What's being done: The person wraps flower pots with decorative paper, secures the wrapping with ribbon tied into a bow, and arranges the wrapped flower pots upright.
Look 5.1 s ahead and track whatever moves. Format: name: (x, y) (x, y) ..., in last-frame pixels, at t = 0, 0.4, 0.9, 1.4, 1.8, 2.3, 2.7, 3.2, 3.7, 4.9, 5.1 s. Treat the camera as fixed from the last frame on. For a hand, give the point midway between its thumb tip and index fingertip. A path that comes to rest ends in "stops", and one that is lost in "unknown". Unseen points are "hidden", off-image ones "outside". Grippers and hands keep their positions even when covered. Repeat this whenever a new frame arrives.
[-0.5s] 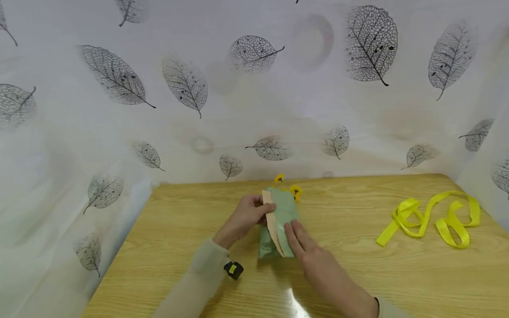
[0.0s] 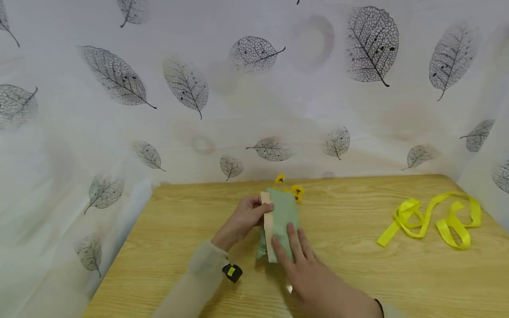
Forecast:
flower pot wrapped in green paper: (279, 222) (280, 221) (279, 220) (281, 221) (282, 222) (282, 221) (282, 222) (281, 221) (281, 221) (290, 226) (290, 226)
left hand: (275, 207) (275, 205) (273, 202) (275, 206) (277, 209) (278, 243) (278, 241) (278, 242) (278, 241) (292, 246) (293, 247)
right hand: (281, 260) (286, 234) (284, 229) (281, 236) (283, 237) (286, 238) (289, 242) (290, 238) (293, 241) (302, 249) (306, 249)

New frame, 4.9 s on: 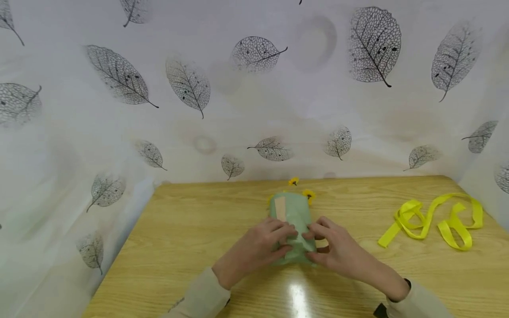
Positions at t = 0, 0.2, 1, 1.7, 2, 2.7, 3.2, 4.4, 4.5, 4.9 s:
yellow ribbon: (433, 218) (433, 218) (441, 215) (395, 227) (382, 225) (421, 205) (384, 218) stops
right hand: (303, 248) (307, 249) (391, 235) (382, 145) (369, 136) (274, 148) (282, 166) (300, 244) stops

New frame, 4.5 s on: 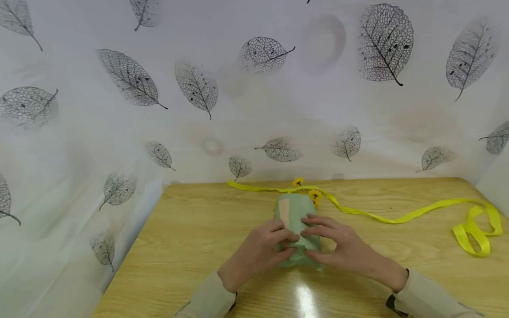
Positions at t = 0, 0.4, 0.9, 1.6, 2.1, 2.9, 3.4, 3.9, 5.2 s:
yellow ribbon: (395, 221) (395, 221) (395, 221) (395, 221) (395, 221) (371, 206) (358, 196) (354, 195) (344, 201)
left hand: (296, 249) (297, 249) (293, 250) (289, 235) (273, 196) (235, 188) (200, 190) (205, 194) (236, 207)

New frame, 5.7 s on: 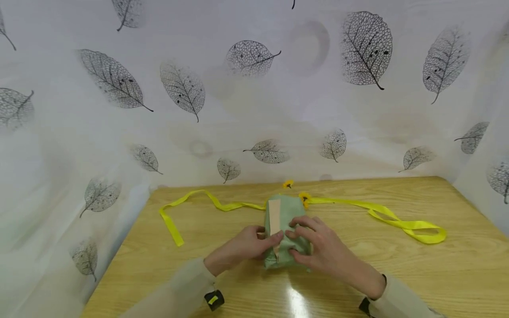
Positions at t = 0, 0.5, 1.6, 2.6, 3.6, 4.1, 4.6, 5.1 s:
flower pot wrapped in green paper: (286, 229) (288, 229) (288, 215) (287, 202) (292, 223) stops
left hand: (275, 233) (281, 240) (281, 221) (283, 210) (285, 232) stops
right hand: (291, 248) (296, 227) (302, 213) (297, 203) (305, 224) (310, 223) (299, 241) (296, 241)

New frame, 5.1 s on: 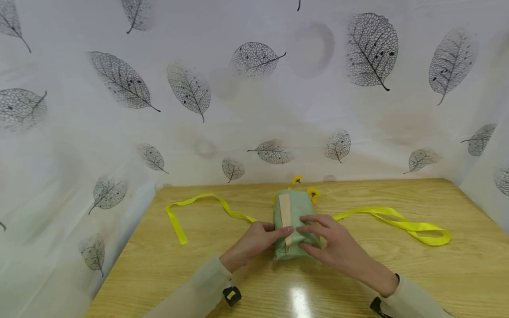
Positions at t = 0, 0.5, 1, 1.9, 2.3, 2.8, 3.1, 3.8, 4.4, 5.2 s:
yellow ribbon: (343, 216) (343, 216) (343, 216) (257, 222) (258, 223) (259, 223) (258, 228) (296, 209) stops
left hand: (288, 231) (287, 230) (228, 216) (180, 223) (197, 229) (237, 211) (258, 197) (285, 198) (290, 241) (294, 243)
right hand: (299, 241) (300, 243) (300, 242) (300, 242) (300, 243) (300, 243) (301, 243) (301, 243) (300, 242) (307, 228)

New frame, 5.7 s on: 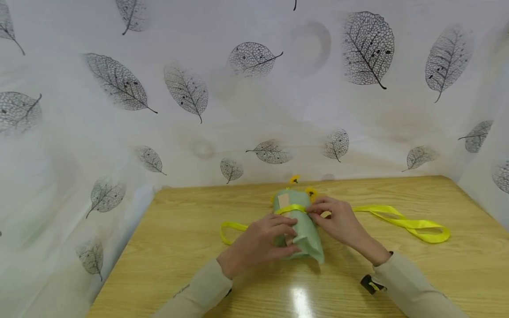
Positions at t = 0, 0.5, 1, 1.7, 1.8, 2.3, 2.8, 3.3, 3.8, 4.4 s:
yellow ribbon: (296, 208) (303, 208) (317, 210) (326, 212) (327, 214) (330, 217) (330, 219) (332, 221) (336, 223) (335, 222)
right hand: (309, 215) (322, 217) (346, 216) (373, 221) (377, 222) (397, 227) (420, 227) (432, 239) (426, 229) (416, 228)

